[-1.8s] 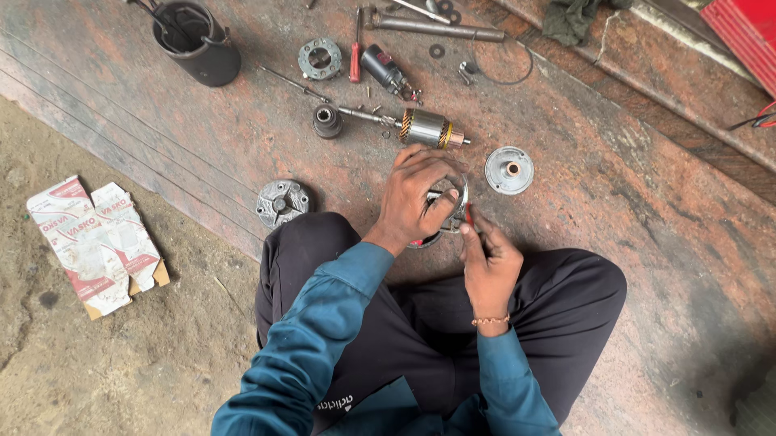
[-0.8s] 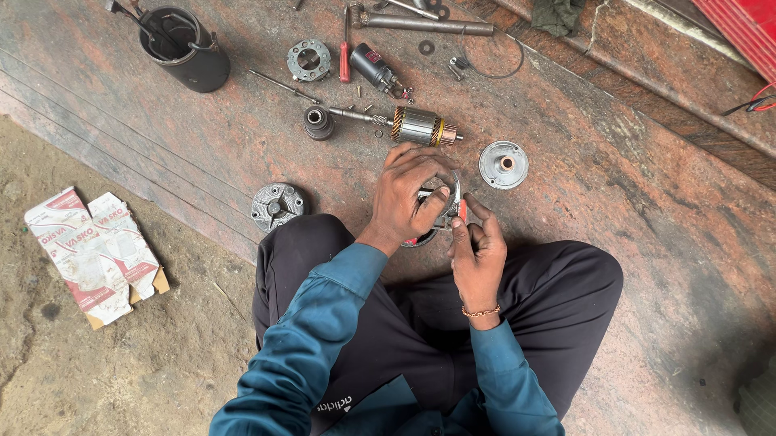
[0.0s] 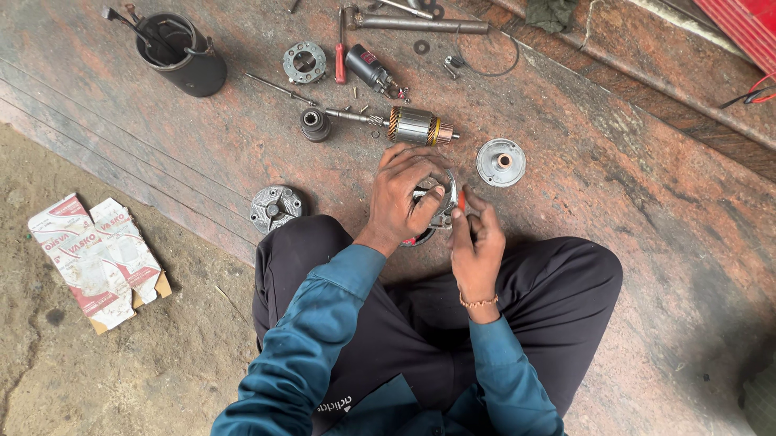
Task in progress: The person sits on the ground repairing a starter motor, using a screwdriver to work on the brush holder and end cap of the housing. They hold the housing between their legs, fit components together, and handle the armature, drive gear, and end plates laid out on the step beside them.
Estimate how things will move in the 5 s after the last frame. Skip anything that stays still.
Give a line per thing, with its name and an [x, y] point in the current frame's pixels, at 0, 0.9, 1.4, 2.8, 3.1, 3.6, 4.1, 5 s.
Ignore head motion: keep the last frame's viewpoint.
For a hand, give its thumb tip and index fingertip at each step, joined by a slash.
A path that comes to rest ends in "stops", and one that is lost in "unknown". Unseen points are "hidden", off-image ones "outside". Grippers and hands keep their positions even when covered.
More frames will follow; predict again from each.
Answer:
small red scraping blade tool: [461, 203] [462, 227] [464, 233] [459, 224] [458, 230] [460, 227] [458, 223] [465, 228]
right hand: [455, 213]/[464, 191] [463, 210]/[459, 222] [463, 209]/[458, 221] [459, 201]/[454, 218] [459, 203]/[455, 221] [461, 203]/[459, 222] [460, 198]/[456, 215] [467, 198]/[463, 215]

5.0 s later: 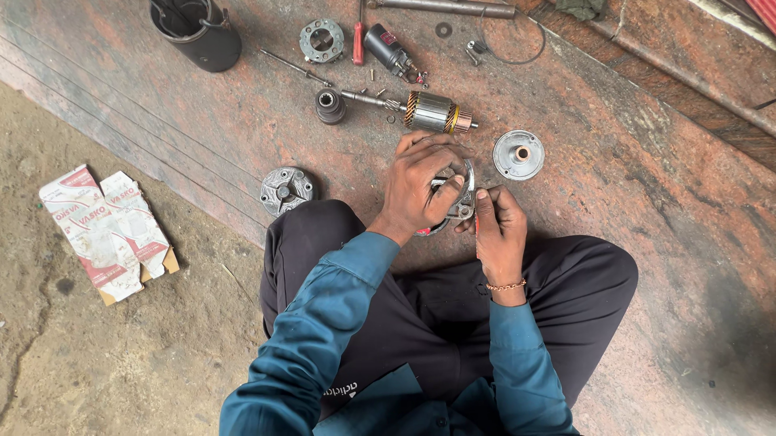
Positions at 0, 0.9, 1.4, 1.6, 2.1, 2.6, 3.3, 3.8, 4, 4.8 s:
small red scraping blade tool: [477, 220] [480, 222] [476, 217] [480, 217] [480, 214] [481, 212] [525, 208] [516, 186] [513, 200] [480, 197]
left hand: [458, 182]/[457, 175] [463, 180]/[459, 173] [463, 182]/[460, 173] [463, 181]/[462, 171] [463, 180]/[461, 172] [464, 180]/[460, 174] [459, 188]/[457, 176] [458, 213]/[462, 196] [457, 229]/[464, 209] [461, 186]/[463, 164]
right hand: [480, 190]/[475, 208] [484, 191]/[478, 209] [481, 191]/[477, 207] [485, 191]/[480, 209] [482, 191]/[480, 206] [483, 193]/[480, 206] [529, 165]/[519, 178] [522, 165]/[514, 176] [517, 180]/[510, 186] [484, 202]/[486, 198]

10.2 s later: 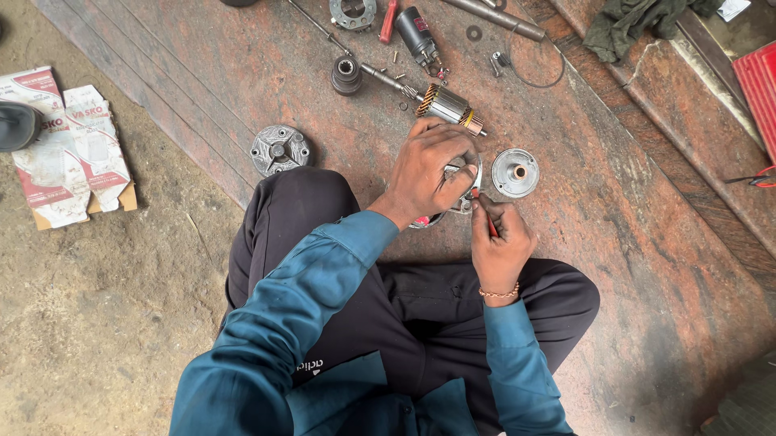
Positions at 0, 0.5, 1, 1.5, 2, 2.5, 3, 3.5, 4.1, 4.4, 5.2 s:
small red scraping blade tool: [489, 219] [498, 210] [491, 207] [494, 226] [497, 226] [497, 223] [500, 221] [500, 219] [499, 213] [501, 201] [484, 209]
left hand: [471, 172]/[466, 162] [475, 173]/[467, 162] [477, 173]/[469, 161] [480, 174]/[474, 160] [483, 175]/[476, 161] [481, 174]/[474, 157] [481, 175]/[474, 160] [481, 175]/[474, 155] [477, 173]/[474, 142] [477, 177]/[475, 150] [470, 198]/[479, 152]
right hand: [478, 203]/[486, 211] [488, 193]/[493, 202] [486, 207]/[491, 193] [487, 206]/[491, 199] [489, 205]/[494, 193] [489, 205]/[493, 194] [490, 203]/[494, 192] [490, 201]/[495, 191] [489, 195]/[492, 186] [492, 182]/[493, 169] [478, 218]/[486, 201]

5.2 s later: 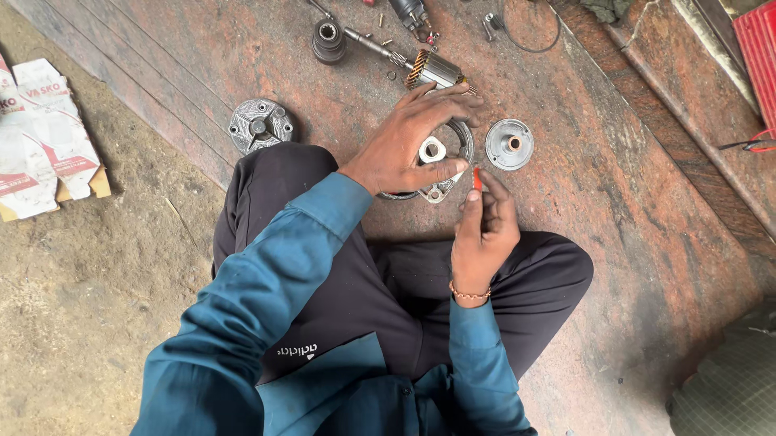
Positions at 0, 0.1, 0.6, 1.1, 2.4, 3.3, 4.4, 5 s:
starter motor housing with silver nose: [433, 157] [434, 157] [434, 174] [436, 180] [436, 174] stops
small red scraping blade tool: [478, 183] [475, 187] [466, 196] [473, 189] [474, 174] [471, 185] [473, 177] [470, 175]
left hand: [464, 172]/[473, 123] [463, 187]/[475, 123] [454, 194]/[465, 147] [459, 197]/[462, 144] [459, 186]/[460, 139] stops

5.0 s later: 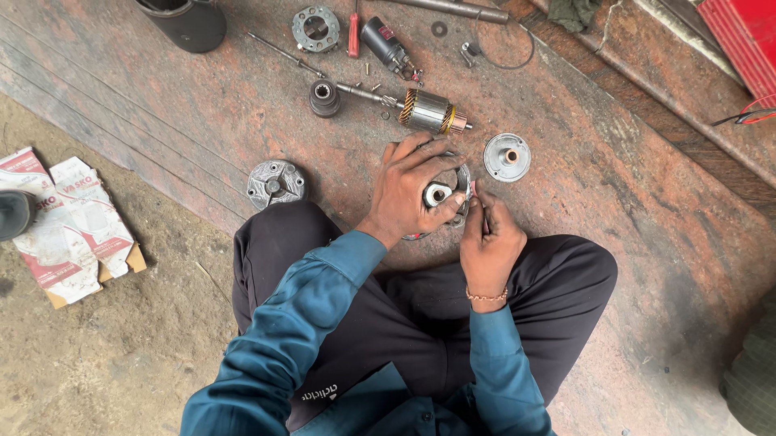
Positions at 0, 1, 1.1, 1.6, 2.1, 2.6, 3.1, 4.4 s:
starter motor housing with silver nose: [439, 196] [435, 196] [433, 196] [427, 196] [425, 195] [425, 196] [426, 196] [416, 202]
small red scraping blade tool: [475, 193] [472, 197] [470, 189] [465, 194] [462, 192] [459, 195] [461, 191] [465, 176]
left hand: [464, 202]/[457, 160] [462, 201]/[455, 159] [459, 200]/[453, 158] [454, 198]/[449, 158] [452, 195]/[446, 157] [452, 197]/[445, 158] [451, 196]/[445, 159] [434, 208]/[435, 161]
right hand: [476, 200]/[478, 183] [473, 202]/[474, 185] [472, 198]/[473, 182] [465, 198]/[465, 184] [461, 203]/[464, 188] [460, 201]/[466, 183] [461, 199]/[465, 183] [467, 184]/[471, 165]

